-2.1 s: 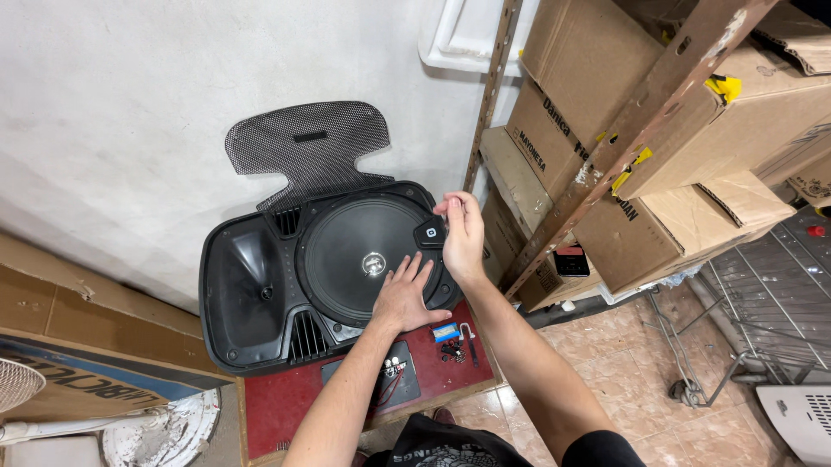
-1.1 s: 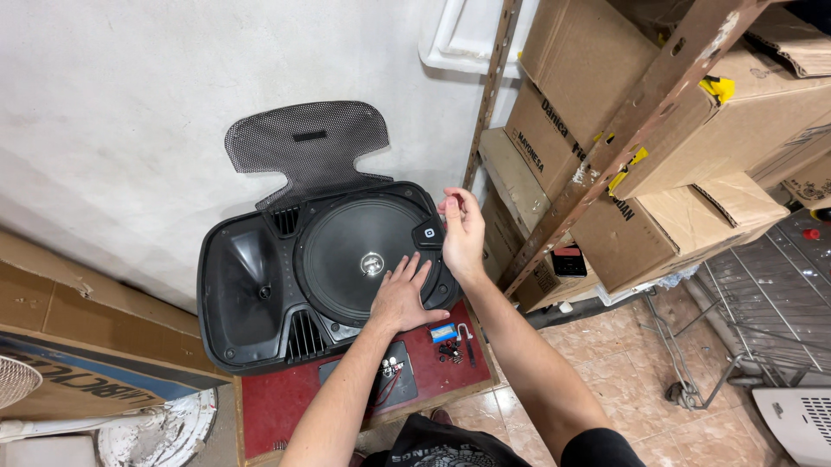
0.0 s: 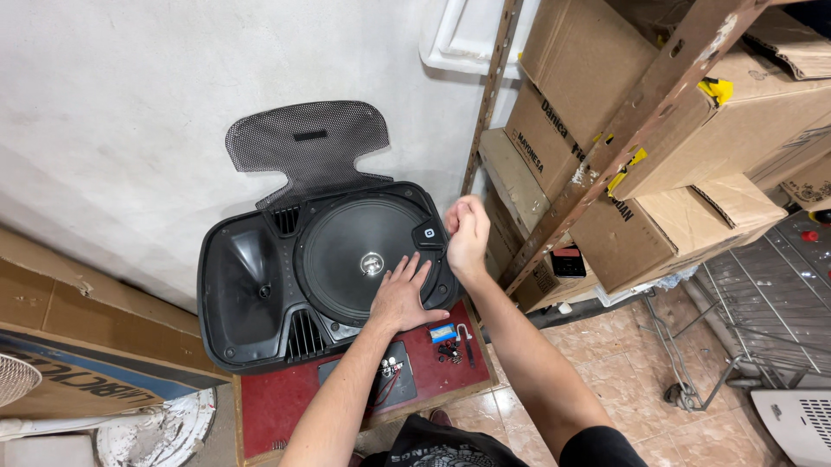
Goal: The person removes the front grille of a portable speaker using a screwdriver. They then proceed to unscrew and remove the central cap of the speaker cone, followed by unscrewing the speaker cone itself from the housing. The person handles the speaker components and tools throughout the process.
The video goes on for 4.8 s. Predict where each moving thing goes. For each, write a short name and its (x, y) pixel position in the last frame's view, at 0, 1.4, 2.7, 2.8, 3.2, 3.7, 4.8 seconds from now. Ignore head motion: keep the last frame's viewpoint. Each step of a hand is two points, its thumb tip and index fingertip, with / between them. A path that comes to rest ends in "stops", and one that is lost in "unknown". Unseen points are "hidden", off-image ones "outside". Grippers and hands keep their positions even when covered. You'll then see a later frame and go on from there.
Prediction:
right hand: (462, 202)/(450, 216) (433, 196)/(430, 198) (453, 199)/(450, 217) (446, 202)/(446, 210) (462, 200)/(452, 210) (458, 195)/(448, 192) (461, 198)/(451, 199)

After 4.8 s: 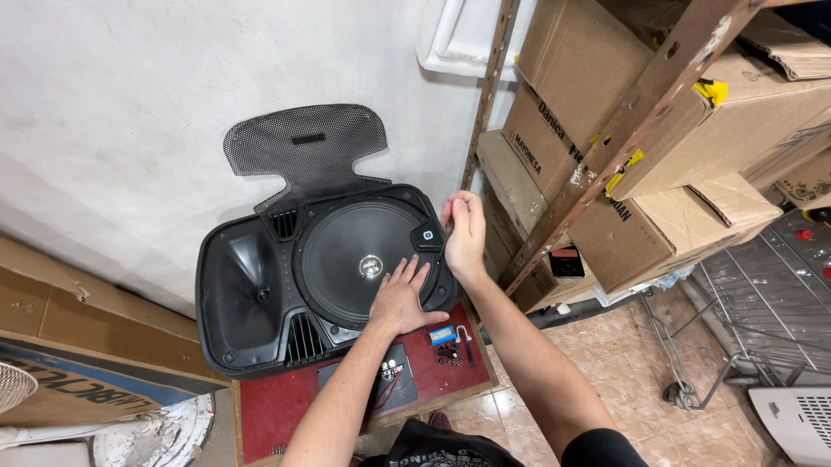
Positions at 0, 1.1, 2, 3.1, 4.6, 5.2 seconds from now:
right hand: (459, 199)/(449, 200) (453, 206)/(444, 219) (444, 206)/(439, 199) (448, 208)/(442, 200) (439, 221)/(437, 225) (442, 229)/(444, 224)

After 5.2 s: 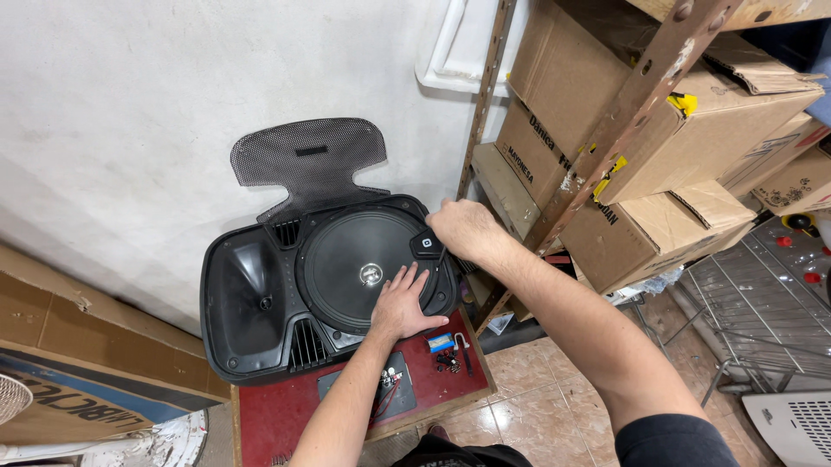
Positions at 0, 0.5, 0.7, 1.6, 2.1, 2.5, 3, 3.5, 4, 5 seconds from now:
red-handled screwdriver: (444, 248) (445, 250) (440, 240) (444, 226) (449, 225) (448, 225) (443, 227) (437, 229) (406, 243) (315, 225)
left hand: (449, 324)/(427, 273) (449, 323)/(427, 274) (451, 318)/(425, 274) (436, 278)/(434, 264) (447, 265)/(442, 263) (449, 262)/(440, 261) (402, 289)/(399, 285) (300, 280)/(303, 270) (312, 290)/(297, 269) (312, 294)/(305, 276)
right hand: (443, 234)/(444, 229) (447, 232)/(450, 234) (451, 227)/(445, 221) (455, 255)/(451, 251) (459, 250)/(458, 248) (458, 250)/(457, 248) (454, 252)/(454, 250) (448, 253)/(451, 251) (424, 266)/(431, 260) (323, 206)/(328, 199)

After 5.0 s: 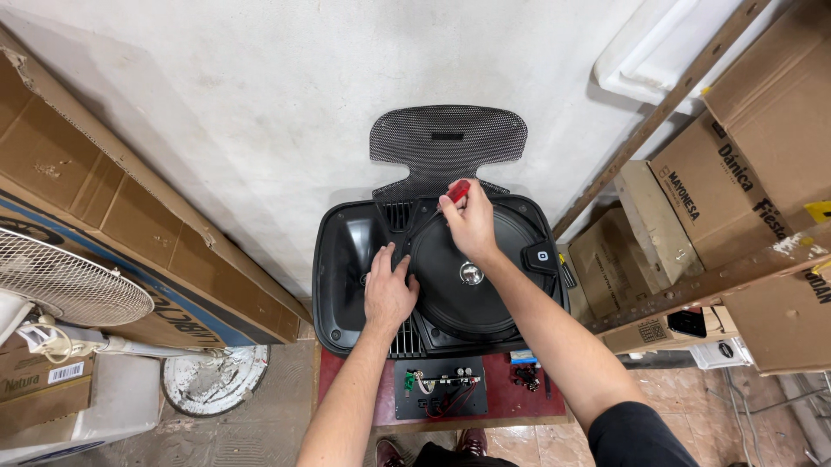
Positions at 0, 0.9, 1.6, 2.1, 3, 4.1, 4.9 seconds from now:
red-handled screwdriver: (435, 213) (425, 208) (409, 218) (408, 217) (415, 215) (413, 213) (408, 211)
right hand: (448, 195)/(454, 188) (421, 194)/(431, 184) (391, 172)/(407, 191) (416, 174)/(407, 197) (400, 195)/(418, 192) (417, 163)/(417, 177) (422, 183)/(410, 184)

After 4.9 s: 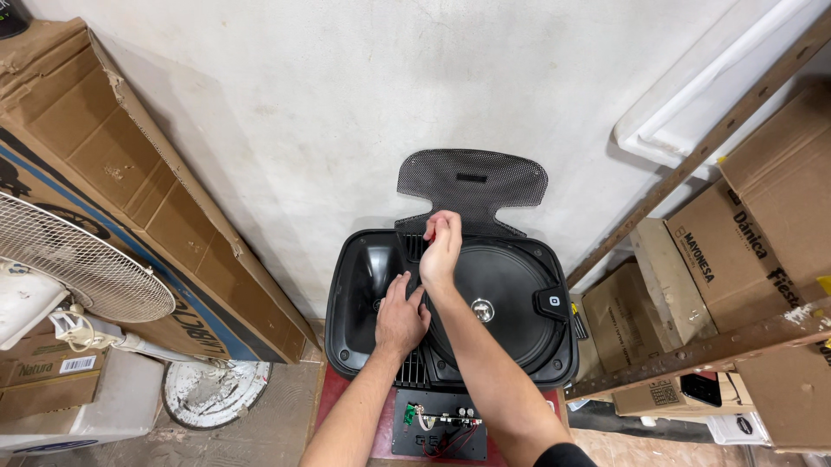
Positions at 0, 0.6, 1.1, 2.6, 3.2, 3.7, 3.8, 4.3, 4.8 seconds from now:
left hand: (422, 308)/(423, 288) (424, 306)/(424, 288) (425, 304)/(423, 286) (454, 212)/(438, 215) (448, 225)/(435, 224) (463, 220)/(462, 232) (468, 209)/(467, 231) (453, 203)/(462, 224) (446, 234)/(450, 224)
right hand: (443, 217)/(431, 217) (441, 218)/(422, 223) (406, 219)/(402, 225) (514, 304)/(532, 285) stops

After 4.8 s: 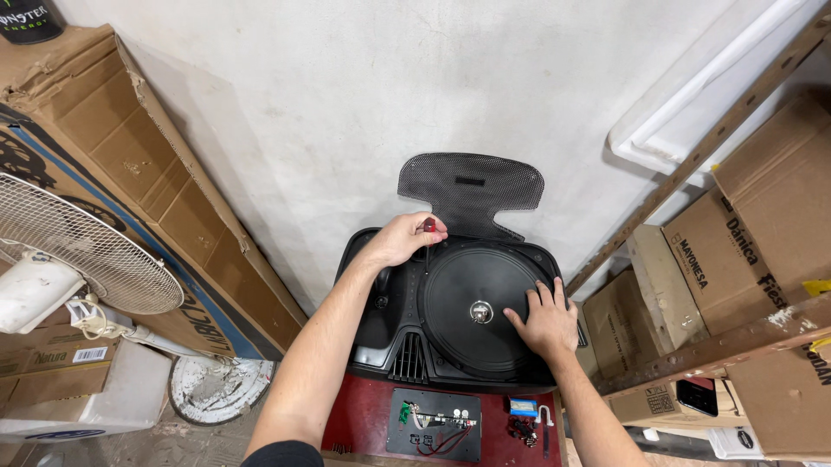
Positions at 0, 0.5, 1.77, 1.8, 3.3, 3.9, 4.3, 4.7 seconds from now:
left hand: (441, 237)/(446, 228) (453, 229)/(457, 208) (438, 225)/(429, 209) (437, 222)/(423, 207) (452, 224)/(440, 206) (453, 224)/(438, 209) (442, 227)/(436, 214) (450, 234)/(454, 214)

